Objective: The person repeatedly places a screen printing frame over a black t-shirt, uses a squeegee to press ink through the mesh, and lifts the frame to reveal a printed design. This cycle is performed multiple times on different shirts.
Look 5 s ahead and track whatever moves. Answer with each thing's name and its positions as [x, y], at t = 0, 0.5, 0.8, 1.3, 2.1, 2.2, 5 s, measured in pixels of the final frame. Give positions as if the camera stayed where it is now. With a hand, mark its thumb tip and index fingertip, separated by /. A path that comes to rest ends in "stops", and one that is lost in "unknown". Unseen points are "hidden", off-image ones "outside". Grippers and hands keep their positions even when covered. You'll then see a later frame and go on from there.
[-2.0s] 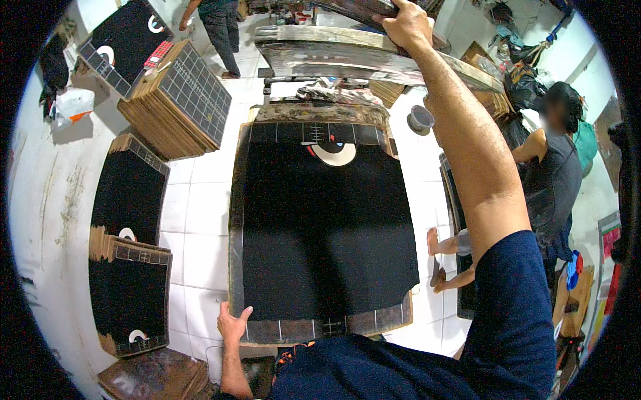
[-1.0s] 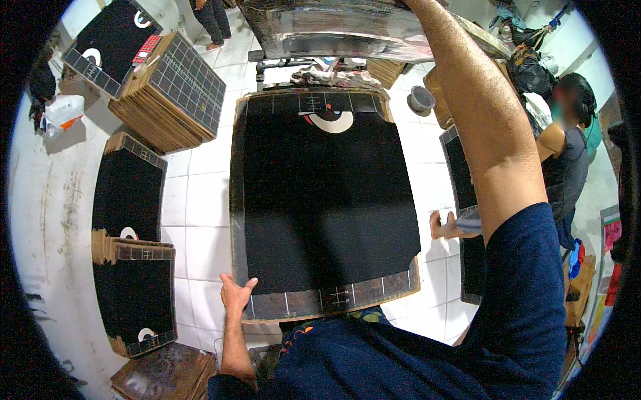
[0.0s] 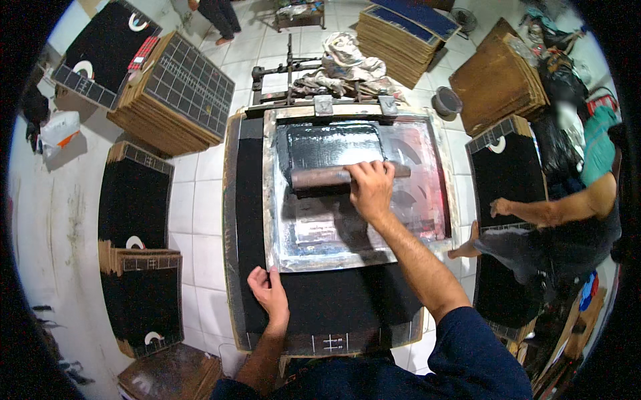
wooden squeegee: [346, 177] [333, 121] [339, 162] [336, 131] [343, 156] [342, 155] hidden
left hand: [274, 267]/[260, 263] [305, 278]/[263, 255] [304, 275]/[264, 252] [304, 278]/[264, 254] [296, 275]/[257, 248] [296, 275]/[257, 248] [290, 228]/[276, 213]
right hand: [355, 182]/[348, 166] [336, 125]/[335, 117] [343, 163]/[341, 150] [339, 140]/[339, 127] [346, 162]/[345, 147] [347, 162]/[346, 146] unknown

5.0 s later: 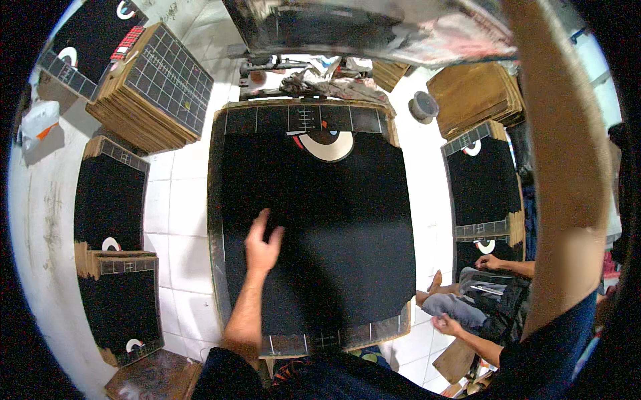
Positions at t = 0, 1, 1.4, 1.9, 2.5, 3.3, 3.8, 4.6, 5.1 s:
screen printing frame: hidden [370, 34] [371, 34] [371, 39] [357, 40] [362, 39] [369, 26] outside outside
board with black t-shirt: hidden [271, 336] [260, 344] [194, 296] [269, 270] [216, 269] [176, 276] [230, 310] [266, 320]
left hand: [275, 229]/[260, 213] [271, 349]/[265, 344] [260, 360]/[256, 357] [170, 300]/[171, 305] [376, 356]/[371, 347] [178, 387]/[192, 385] outside [147, 367]/[160, 369] [166, 348]/[174, 356]

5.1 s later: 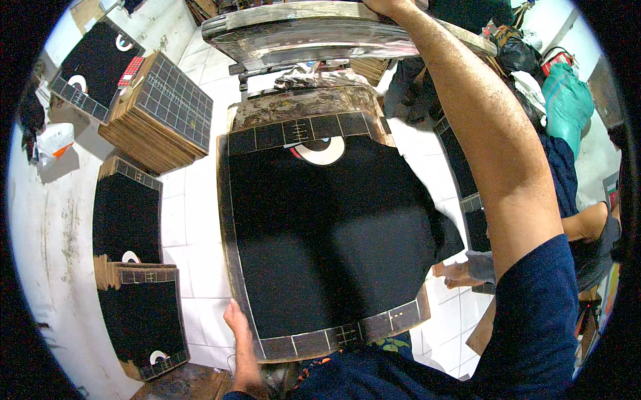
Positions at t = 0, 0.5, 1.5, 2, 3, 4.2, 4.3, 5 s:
screen printing frame: [335, 35] [330, 32] [326, 24] [353, 119] [340, 156] stops
wooden squeegee: hidden hidden hidden [353, 108] [313, 106] [324, 111] [328, 116] [323, 115]
board with black t-shirt: [325, 235] [324, 231] [321, 218] [334, 242] stops
left hand: [232, 298]/[240, 307] [251, 296]/[236, 294] [243, 280]/[223, 281] [206, 187]/[241, 178] [304, 255]/[261, 230] [300, 253]/[259, 228] [300, 253]/[260, 227] [304, 251]/[264, 224]
right hand: outside outside outside [376, 126]/[369, 98] [318, 112]/[314, 103] [327, 115]/[325, 107] [330, 122]/[330, 112] [329, 120]/[324, 112]

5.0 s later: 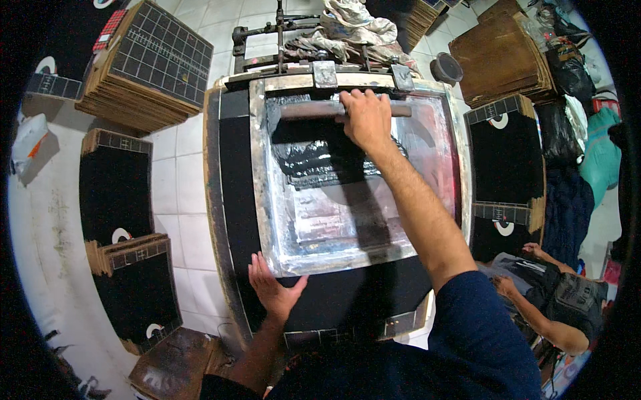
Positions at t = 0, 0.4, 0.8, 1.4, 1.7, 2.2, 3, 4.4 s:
screen printing frame: [359, 175] [359, 175] [365, 179] [359, 175] [364, 172] [365, 176] [360, 170] [435, 23]
wooden squeegee: [344, 110] [355, 169] [357, 145] [341, 91] [343, 111] [353, 133] [335, 85] hidden
board with black t-shirt: [330, 298] [330, 298] [330, 298] [330, 298] [330, 298] [330, 298] [330, 298] [310, 262]
left hand: [305, 274]/[262, 255] [304, 270]/[258, 250] [297, 272]/[253, 250] [300, 273]/[252, 250] [298, 270]/[255, 248] [301, 268]/[252, 242] [302, 267]/[258, 244] [283, 301]/[265, 276]
right hand: [351, 117]/[346, 107] [363, 171]/[357, 160] [357, 149]/[358, 131] [341, 101]/[339, 77] [347, 118]/[343, 104] [356, 144]/[355, 123] [349, 100]/[356, 77] unknown

